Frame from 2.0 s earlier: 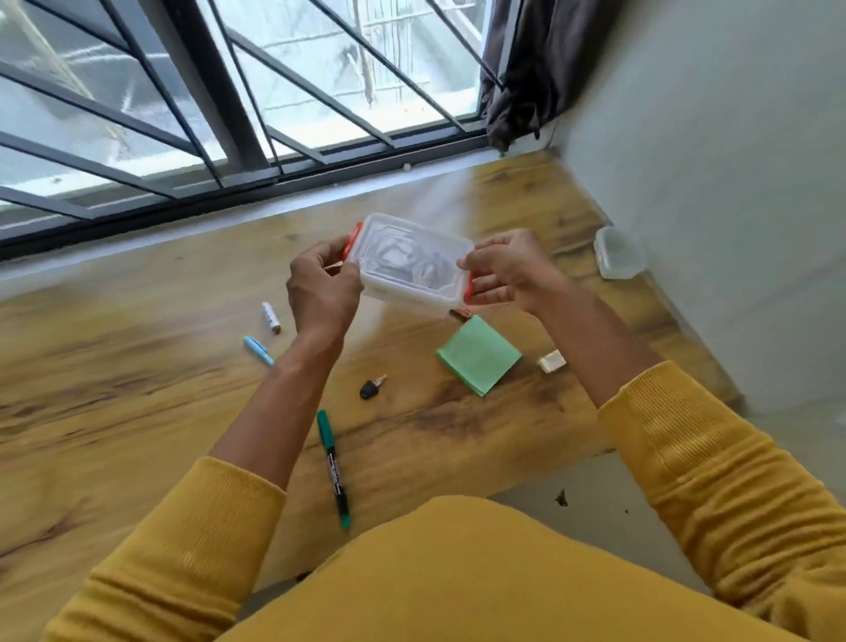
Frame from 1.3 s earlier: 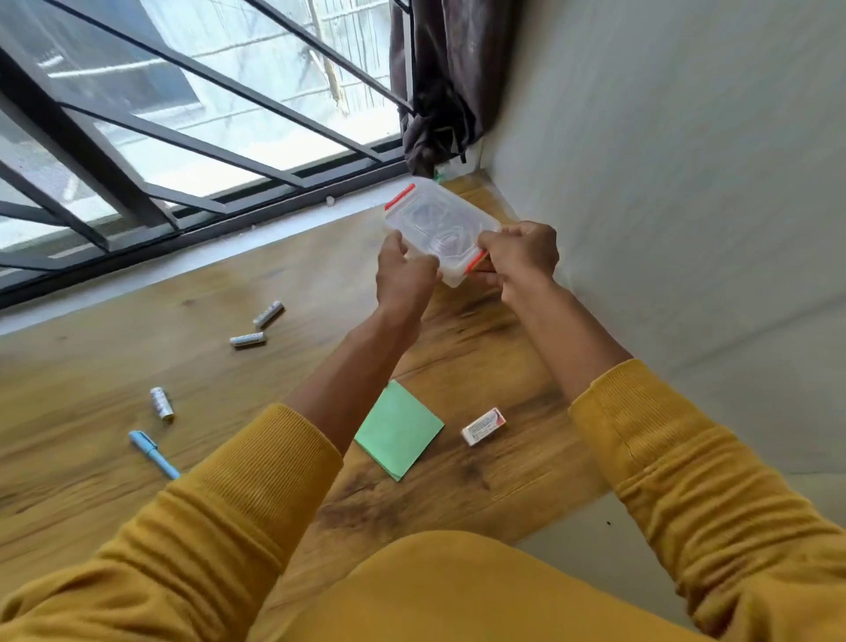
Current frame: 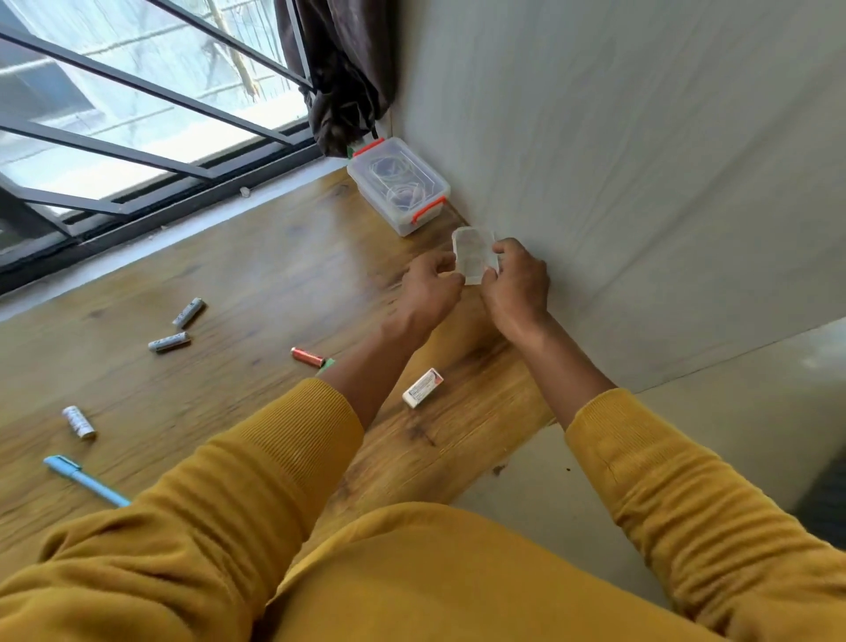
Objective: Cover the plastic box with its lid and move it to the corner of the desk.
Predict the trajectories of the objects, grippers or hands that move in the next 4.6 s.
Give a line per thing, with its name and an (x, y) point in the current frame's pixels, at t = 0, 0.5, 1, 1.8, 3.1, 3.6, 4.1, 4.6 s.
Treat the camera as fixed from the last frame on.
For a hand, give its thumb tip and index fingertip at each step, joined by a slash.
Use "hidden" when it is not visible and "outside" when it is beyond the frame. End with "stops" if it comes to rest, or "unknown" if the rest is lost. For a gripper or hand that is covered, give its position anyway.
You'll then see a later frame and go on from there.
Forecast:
small clear plastic tub: (476, 254) (355, 280) (89, 445) outside hidden outside stops
white battery: (79, 422) (79, 422) (79, 422) (79, 422) (45, 457) (70, 445) (93, 443) (82, 439)
white battery: (168, 342) (168, 342) (168, 342) (168, 342) (168, 342) (167, 340) (103, 370) outside
left hand: (468, 280)/(471, 266) (325, 273)/(319, 270) (66, 450)/(71, 444) outside outside outside outside/(27, 431) outside/(17, 434)
right hand: (490, 267)/(501, 243) (404, 269)/(392, 253) (153, 383)/(137, 383) (73, 447)/(73, 438) outside (173, 350)/(171, 333) (102, 377)/(115, 373) outside/(10, 475)

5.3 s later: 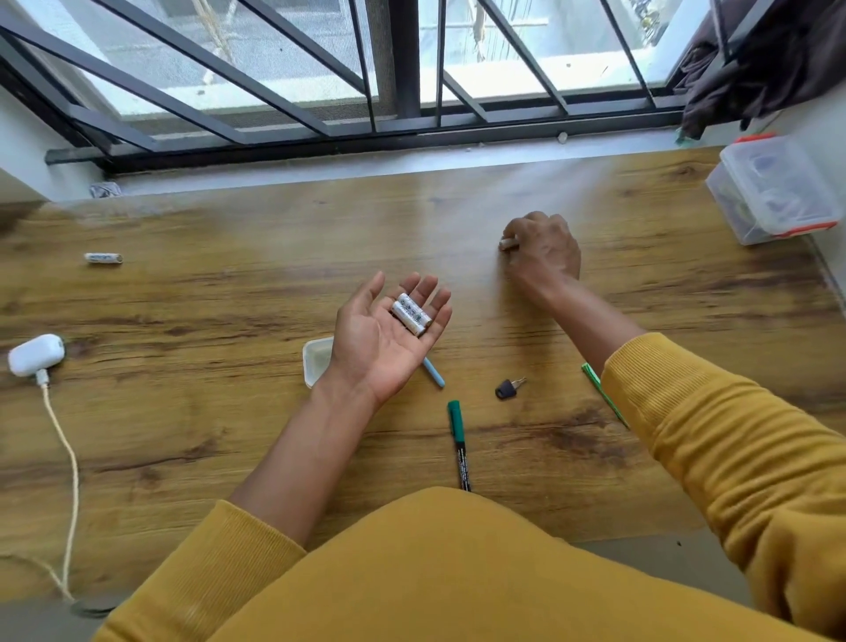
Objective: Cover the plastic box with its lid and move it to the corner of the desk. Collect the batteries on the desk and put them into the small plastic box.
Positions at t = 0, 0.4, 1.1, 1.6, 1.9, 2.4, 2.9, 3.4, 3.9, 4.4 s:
white battery: (414, 310) (417, 313) (430, 318) (442, 330) (441, 335) (355, 352) (262, 371) (148, 378) (128, 383) (136, 391)
white battery: (407, 319) (411, 323) (422, 331) (436, 344) (435, 350) (345, 370) (248, 390) (125, 394) (106, 394) (117, 403)
white battery: (509, 244) (468, 257) (437, 312) (453, 325) (452, 329) (358, 347) (257, 366) (132, 371) (111, 372) (122, 381)
white battery: (103, 258) (103, 258) (103, 258) (103, 258) (103, 258) (103, 258) (103, 258) (103, 258) (98, 256) (85, 313)
red battery: (616, 322) (616, 322) (616, 322) (604, 313) (592, 304) (435, 347) (241, 401) (120, 407) (100, 404) (110, 416)
left hand: (389, 276)/(420, 281) (394, 283)/(426, 288) (407, 295)/(440, 294) (424, 306)/(458, 306) (421, 311)/(456, 312) (356, 323)/(398, 322) (205, 362)/(257, 349) (79, 373)/(137, 350) (52, 380)/(116, 357) (57, 389)/(126, 368)
right hand: (523, 242)/(512, 236) (466, 250)/(468, 251) (526, 285)/(521, 275) (608, 316)/(603, 304) (591, 308)/(586, 298) (376, 354)/(368, 338) (245, 332)/(236, 323) (124, 271)/(118, 264) (116, 255)/(113, 254) (97, 323)/(97, 316)

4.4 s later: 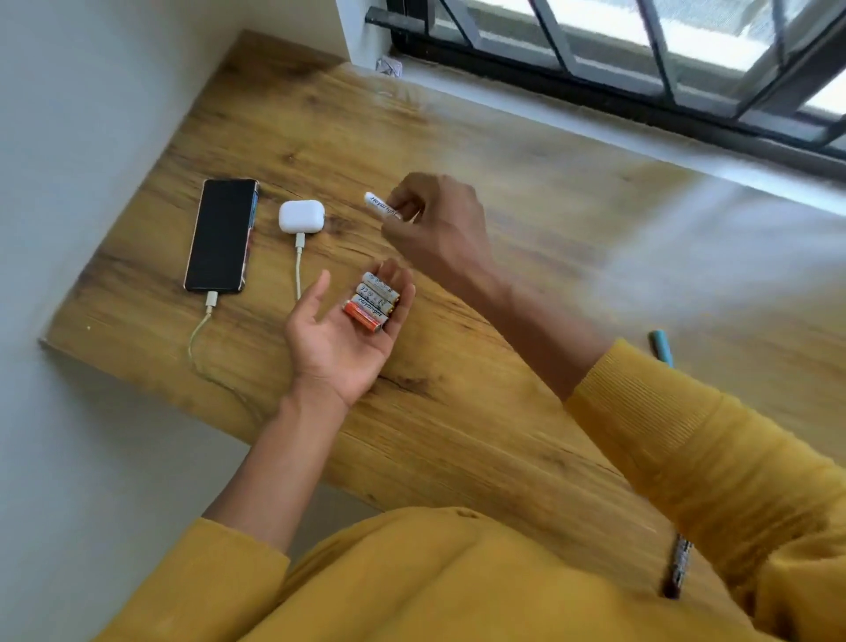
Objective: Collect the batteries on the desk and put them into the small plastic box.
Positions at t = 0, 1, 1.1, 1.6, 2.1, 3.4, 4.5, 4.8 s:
small clear plastic tub: (592, 378) (592, 378) (592, 378) (613, 381) (611, 372) (605, 361) stops
white battery: (382, 206) (585, 358) (594, 360) hidden hidden hidden hidden hidden
red battery: (361, 316) hidden hidden hidden hidden (596, 347) (587, 354) (586, 359)
left hand: (338, 273)/(383, 275) (589, 376)/(597, 359) (595, 382)/(606, 365) (606, 378)/(605, 366) (602, 375)/(594, 362) (592, 347)/(598, 327) (574, 343)/(592, 343) (570, 351)/(578, 352)
right hand: (393, 224)/(392, 215) (630, 391)/(639, 335) (622, 395)/(639, 333) (616, 401)/(628, 341) (616, 401)/(621, 368) (635, 382)/(614, 356) (632, 395)/(580, 358) (690, 382)/(679, 366)

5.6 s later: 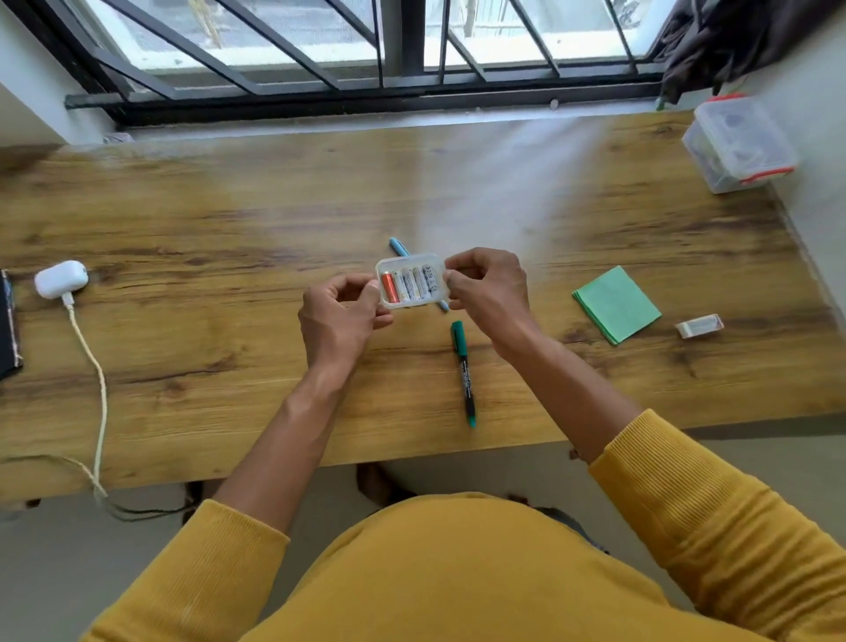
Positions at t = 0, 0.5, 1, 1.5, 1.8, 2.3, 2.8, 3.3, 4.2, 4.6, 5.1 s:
small clear plastic tub: (411, 281) (572, 359) (597, 375) stops
red battery: (389, 287) (550, 366) (576, 379) stops
wooden drawer: hidden hidden hidden (606, 452) (606, 452) (606, 452) (624, 447) (609, 463) (665, 566) (624, 519) (623, 526)
left hand: (372, 283)/(376, 281) (544, 366)/(539, 360) (568, 386)/(566, 373) (587, 490)/(593, 478) (562, 465)/(576, 458) (517, 455)/(546, 438) (510, 446)/(550, 429) (521, 479)/(558, 469) (646, 570)/(632, 571) (622, 571)/(574, 571) (625, 595)/(575, 586)
right hand: (452, 272)/(447, 266) (613, 350)/(610, 347) (642, 374)/(629, 365) (676, 461)/(671, 450) (655, 461)/(641, 464) (663, 436)/(623, 425) (672, 428)/(620, 419) (683, 466)/(630, 460) (688, 567)/(667, 560) (635, 551)/(629, 548) (638, 580)/(627, 558)

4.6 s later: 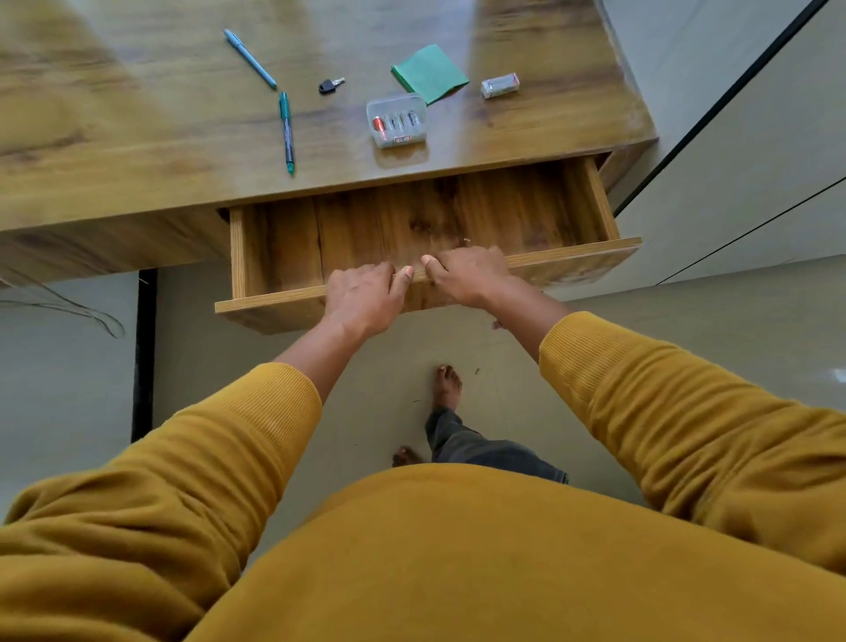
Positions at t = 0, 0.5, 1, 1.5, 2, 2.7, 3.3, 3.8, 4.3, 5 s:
small clear plastic tub: (397, 120) (397, 120) (397, 120) (397, 120) (397, 120) (397, 120) (397, 120) (399, 121) (404, 167) (428, 297)
red battery: (378, 126) (378, 126) (378, 126) (378, 126) (378, 126) (378, 126) (378, 126) (380, 126) (383, 173) (409, 302)
wooden drawer: (423, 238) (429, 251) (434, 272) (438, 296) (435, 321) stops
left hand: (409, 265)/(388, 289) (414, 286)/(392, 305) (425, 338)/(400, 342) (431, 391)/(406, 380) (427, 420)/(416, 427) (409, 347)/(411, 366) (364, 124)/(356, 113) (365, 114)/(363, 109) (369, 160)/(365, 157) (398, 301)/(400, 291)
right hand: (426, 255)/(440, 276) (428, 277)/(440, 286) (431, 331)/(451, 341) (441, 384)/(458, 377) (445, 411)/(471, 413) (436, 328)/(451, 341) (437, 114)/(433, 109) (429, 114)/(423, 103) (437, 148)/(438, 145) (453, 287)/(455, 277)

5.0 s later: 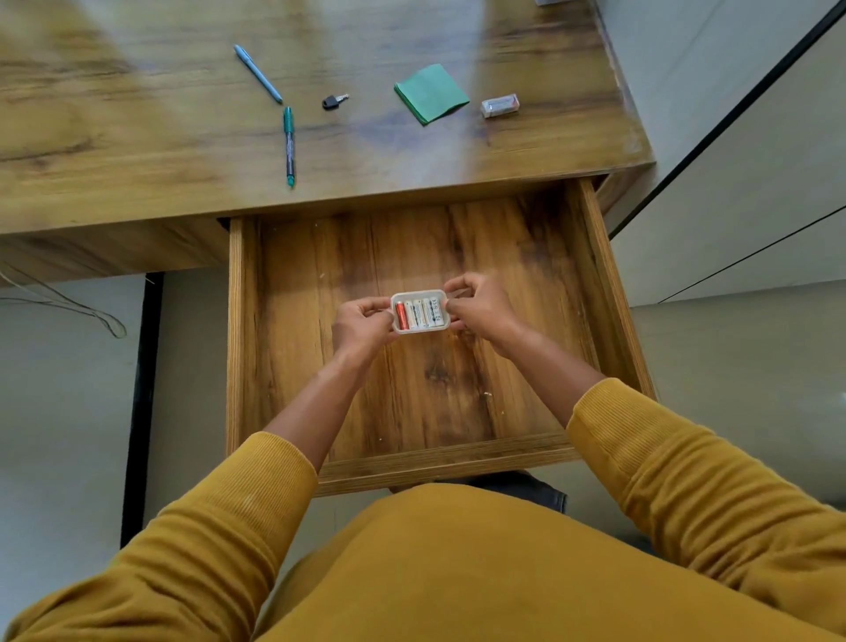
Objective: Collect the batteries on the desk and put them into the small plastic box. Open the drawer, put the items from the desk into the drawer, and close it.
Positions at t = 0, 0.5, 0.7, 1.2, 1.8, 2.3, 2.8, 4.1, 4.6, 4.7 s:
key with black head: (333, 101) (333, 101) (333, 101) (333, 101) (333, 101) (340, 97) (352, 108) (370, 298) stops
green sticky note pad: (431, 93) (431, 93) (431, 93) (431, 93) (424, 93) (425, 89) (429, 83) (438, 273) (433, 267) (433, 267)
left hand: (390, 314)/(393, 305) (383, 328)/(389, 319) (365, 308)/(366, 298) (302, 179)/(303, 173) (333, 86)/(327, 70) (337, 97)/(331, 94) (354, 109)/(352, 104) (367, 294)/(362, 289) (344, 229)/(346, 227) (331, 206)/(332, 203)
right hand: (446, 302)/(448, 292) (440, 312)/(442, 305) (438, 284)/(436, 279) (372, 150)/(368, 141) (445, 87)/(445, 63) (445, 82)/(453, 55) (447, 96)/(448, 52) (439, 253)/(430, 240) (412, 208)/(407, 209) (392, 188)/(388, 187)

